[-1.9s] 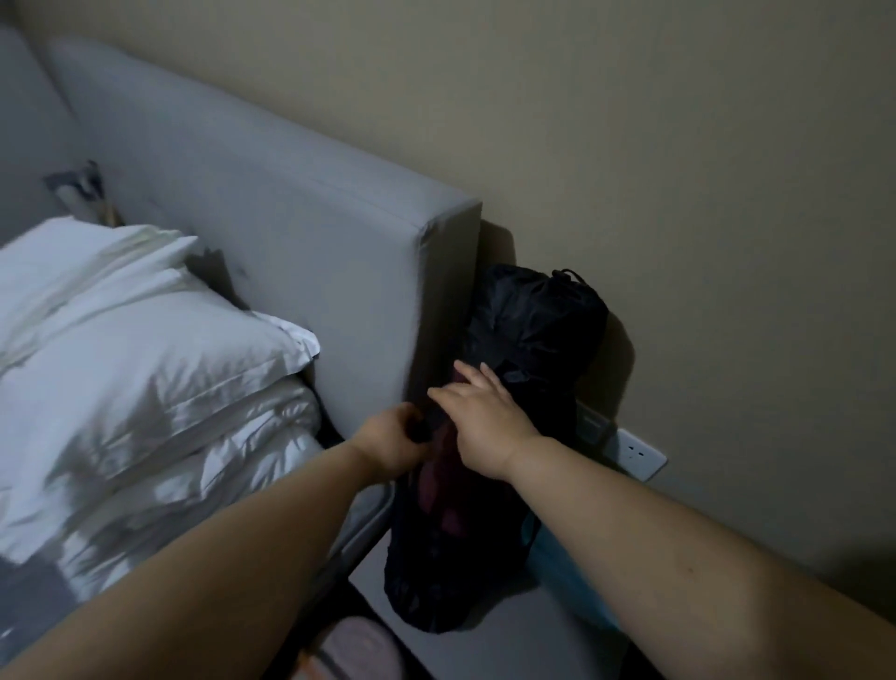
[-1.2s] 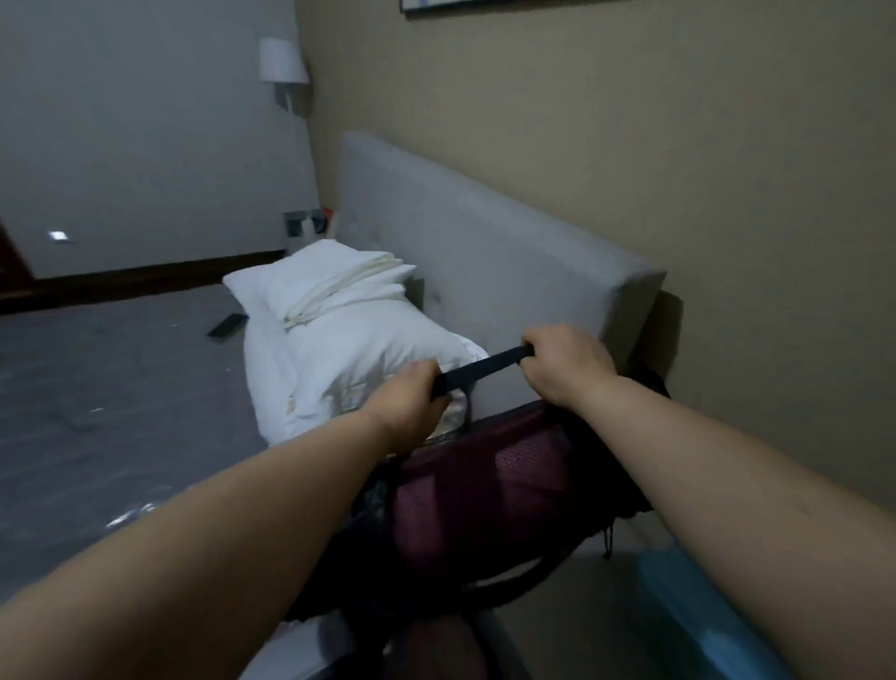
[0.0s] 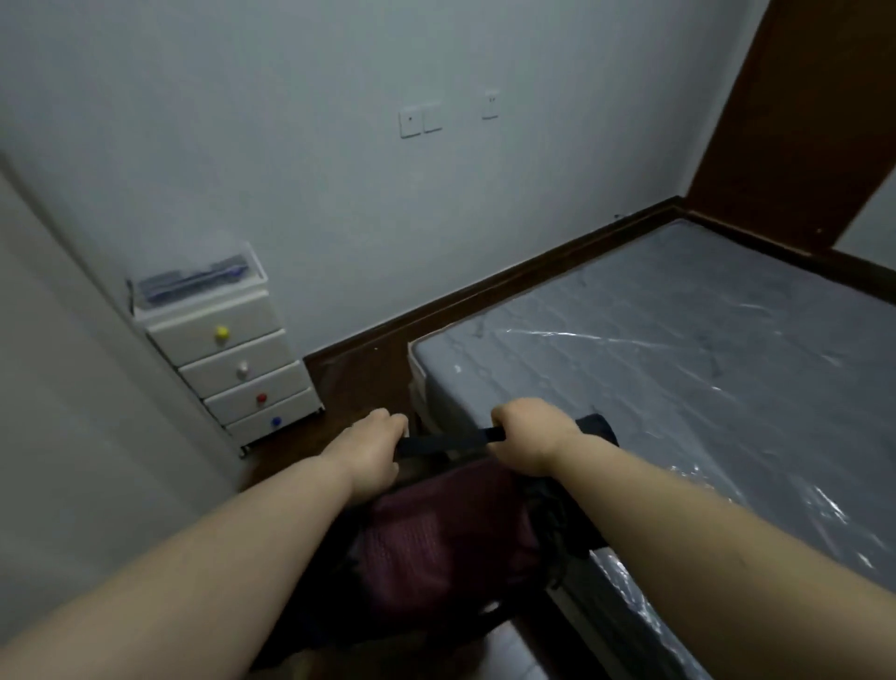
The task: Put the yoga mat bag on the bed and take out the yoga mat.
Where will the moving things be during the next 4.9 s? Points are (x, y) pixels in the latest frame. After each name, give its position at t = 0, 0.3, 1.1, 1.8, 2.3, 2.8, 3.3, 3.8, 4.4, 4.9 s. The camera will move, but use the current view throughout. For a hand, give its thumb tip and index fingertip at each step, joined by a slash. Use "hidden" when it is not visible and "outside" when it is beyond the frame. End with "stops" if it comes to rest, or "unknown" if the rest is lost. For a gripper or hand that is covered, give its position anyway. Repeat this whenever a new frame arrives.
black yoga mat bag with mesh panel: (441, 547) (383, 403) (386, 216) (511, 159) (602, 126) (687, 114) (750, 112) (835, 130) outside outside
black carrying strap: (448, 443) (391, 340) (393, 196) (529, 146) (624, 115) (711, 105) (780, 109) (871, 129) outside outside
left hand: (397, 460)/(404, 449) (351, 347)/(356, 333) (373, 206)/(374, 206) (512, 145)/(508, 147) (607, 113)/(604, 113) (695, 99)/(692, 95) (765, 105)/(765, 102) (865, 121)/(867, 119) outside outside
right hand: (490, 440)/(507, 443) (422, 340)/(427, 339) (403, 182)/(405, 177) (542, 139)/(543, 136) (633, 107)/(634, 106) (716, 102)/(720, 100) (786, 104)/(788, 101) (869, 126)/(870, 125) outside outside

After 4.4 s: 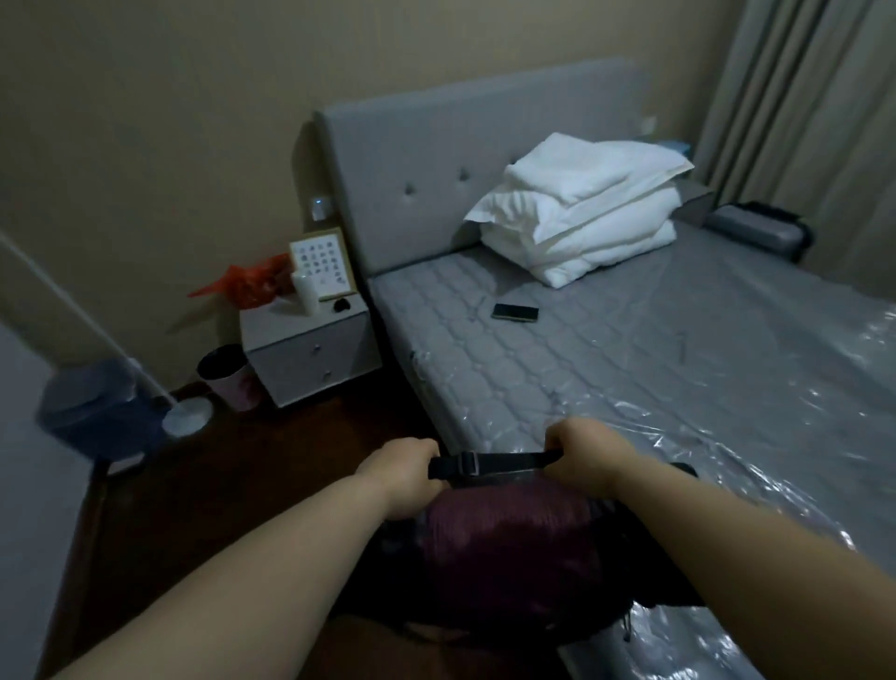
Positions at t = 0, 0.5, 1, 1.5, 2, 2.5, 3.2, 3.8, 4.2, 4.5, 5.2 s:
black yoga mat bag with mesh panel: (515, 554) (539, 435) (551, 407) (570, 429) (566, 445) (552, 391) (569, 396) (554, 394) (554, 397) (560, 394) (581, 378)
black carrying strap: (493, 463) (541, 336) (573, 333) (567, 357) (554, 374) (468, 324) (495, 341) (525, 361) (533, 361) (679, 447) (603, 400)
left hand: (451, 480)/(437, 476) (509, 319)/(507, 316) (539, 317)/(547, 311) (498, 315)/(500, 316) (496, 325)/(497, 326) (467, 294)/(469, 298) (530, 318)/(532, 315) (579, 421)/(606, 411) (579, 428)/(619, 415) (601, 419)/(635, 408) (639, 424)/(674, 405)
right hand: (547, 465)/(555, 465) (570, 356)/(575, 358) (589, 348)/(592, 348) (517, 326)/(531, 324) (511, 339)/(514, 340) (547, 312)/(547, 310) (567, 361)/(568, 361) (612, 441)/(630, 448) (631, 442)/(635, 446) (689, 505)/(690, 511) (669, 429)/(667, 424)

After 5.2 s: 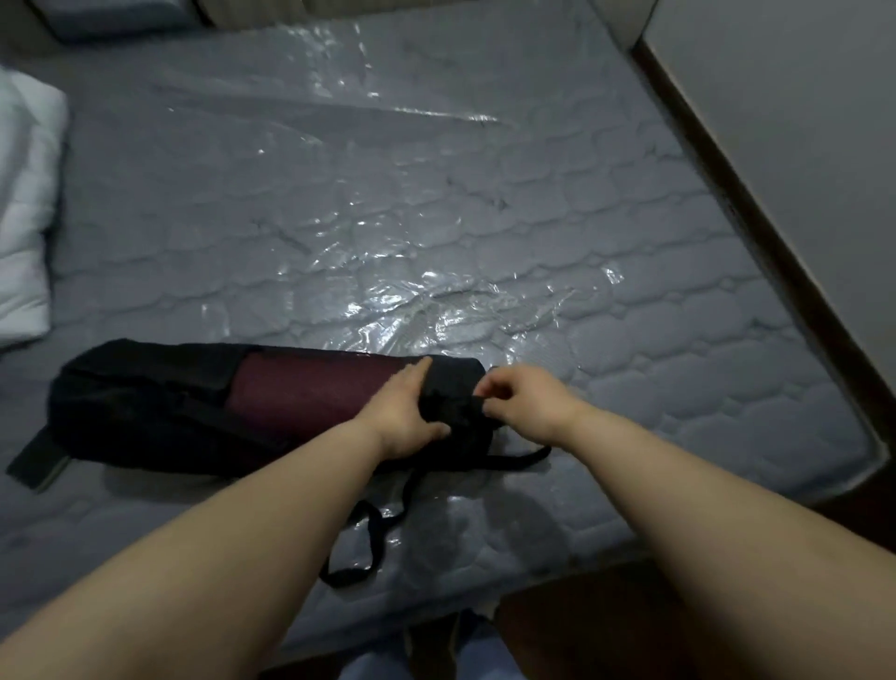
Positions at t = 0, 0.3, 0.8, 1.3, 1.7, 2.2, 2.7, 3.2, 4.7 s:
black yoga mat bag with mesh panel: (280, 407) (292, 461) stops
black carrying strap: (413, 484) (333, 388) outside outside outside hidden hidden outside hidden
left hand: (449, 426)/(426, 353) (376, 403)/(373, 399) outside outside unknown
right hand: (484, 403)/(472, 398) (339, 389)/(321, 361) (59, 502)/(109, 481) outside unknown

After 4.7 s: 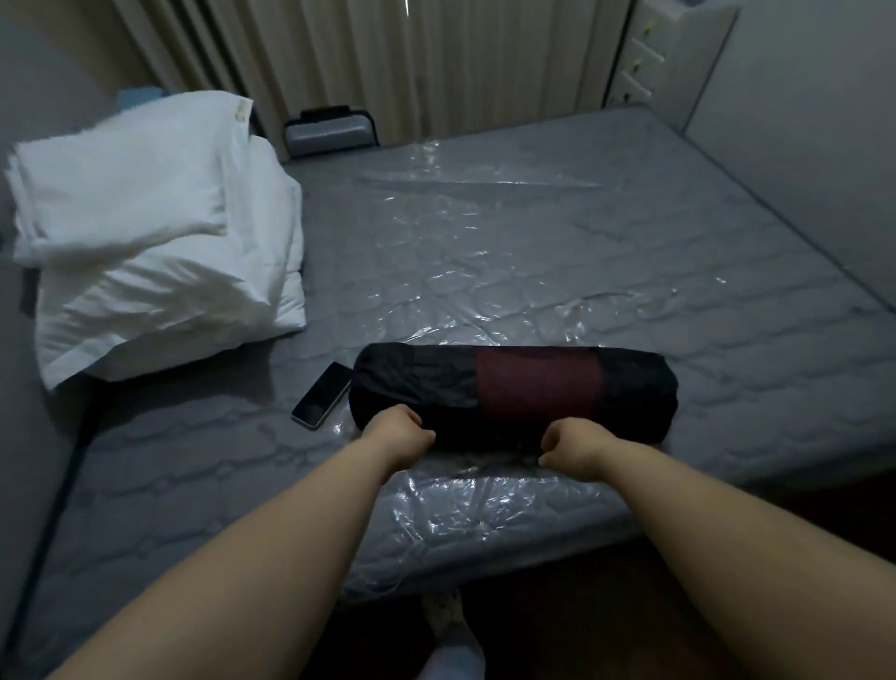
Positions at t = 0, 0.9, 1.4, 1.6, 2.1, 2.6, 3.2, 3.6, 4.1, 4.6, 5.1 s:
black yoga mat bag with mesh panel: (515, 393) (532, 354) (543, 286) (577, 233) (532, 259) (551, 247) (548, 228) (539, 224) (528, 236) (546, 234) (548, 239)
left hand: (434, 430)/(424, 430) (586, 354)/(568, 348) (629, 277)/(601, 252) (599, 162)/(560, 118) (468, 171)/(443, 139) (511, 130)/(488, 122) (524, 104)/(518, 84) (510, 104)/(502, 86) (504, 100)/(496, 82) (520, 102)/(523, 87) (500, 97)/(513, 81)
right hand: (542, 459)/(545, 454) (667, 383)/(667, 390) (667, 238)/(672, 240) (618, 83)/(627, 89) (461, 114)/(450, 97) (542, 106)/(518, 98) (539, 93)/(524, 88) (553, 23)/(549, 22) outside (554, 98)/(537, 94) (561, 78)/(534, 82)

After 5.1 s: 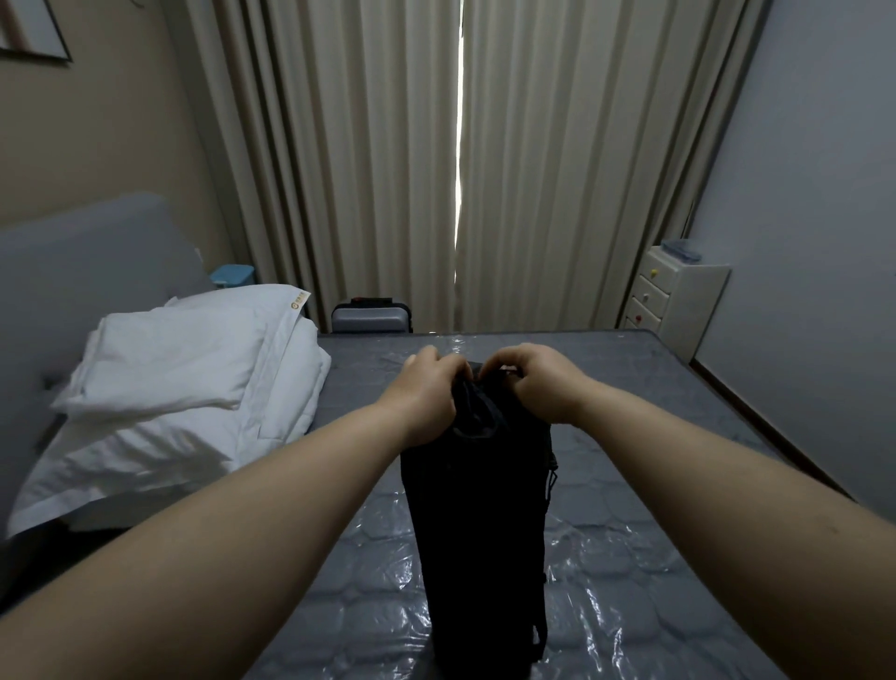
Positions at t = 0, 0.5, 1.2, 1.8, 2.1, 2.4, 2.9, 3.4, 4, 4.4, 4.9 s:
black yoga mat bag with mesh panel: (479, 526) (475, 532) (479, 550) (489, 566) (533, 573) (563, 591) (574, 616) (529, 615) (534, 597) (562, 564) (576, 554)
left hand: (452, 387)/(468, 373) (455, 382)/(461, 373) (483, 379)/(450, 394) (444, 359)/(422, 386) (492, 389)/(468, 413) (523, 456)/(503, 390) (502, 493)/(499, 426) (503, 477)/(504, 435) (539, 456)/(525, 416) (548, 423)/(546, 412) (572, 417)/(574, 416)
right hand: (509, 376)/(481, 381) (504, 371)/(539, 403) (597, 399)/(587, 408) (560, 393)/(572, 417) (628, 395)/(671, 440) (635, 463)/(627, 451) (633, 486)/(622, 429) (624, 481)/(615, 463) (652, 448)/(642, 429) (686, 443)/(667, 420) (740, 425)/(742, 380)

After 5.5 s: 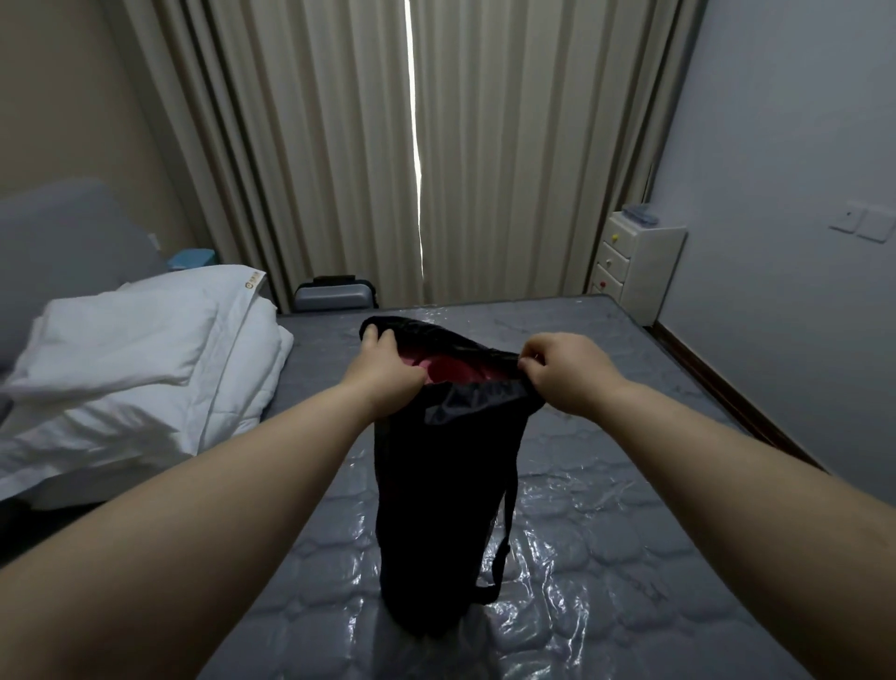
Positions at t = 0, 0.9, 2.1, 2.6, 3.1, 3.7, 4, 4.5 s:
black yoga mat bag with mesh panel: (441, 491) (432, 505) (449, 496) (415, 474) (430, 478) (458, 483) (456, 473) (454, 457)
rolled pink yoga mat: (455, 370) (455, 370) (446, 381) (446, 353) (500, 362) (493, 363) (488, 356) (479, 338)
left hand: (418, 365)/(391, 328) (408, 401)/(405, 392) (388, 374)/(386, 364) (384, 334)/(374, 352) (427, 351)/(444, 349) (434, 360)/(437, 355) (435, 325)/(439, 331) (418, 323)/(417, 337)
right hand: (521, 352)/(523, 360) (494, 412)/(510, 435) (474, 417)/(466, 371) (401, 369)/(427, 338) (419, 362)/(465, 370) (469, 378)/(481, 372) (441, 349)/(470, 361) (451, 347)/(477, 352)

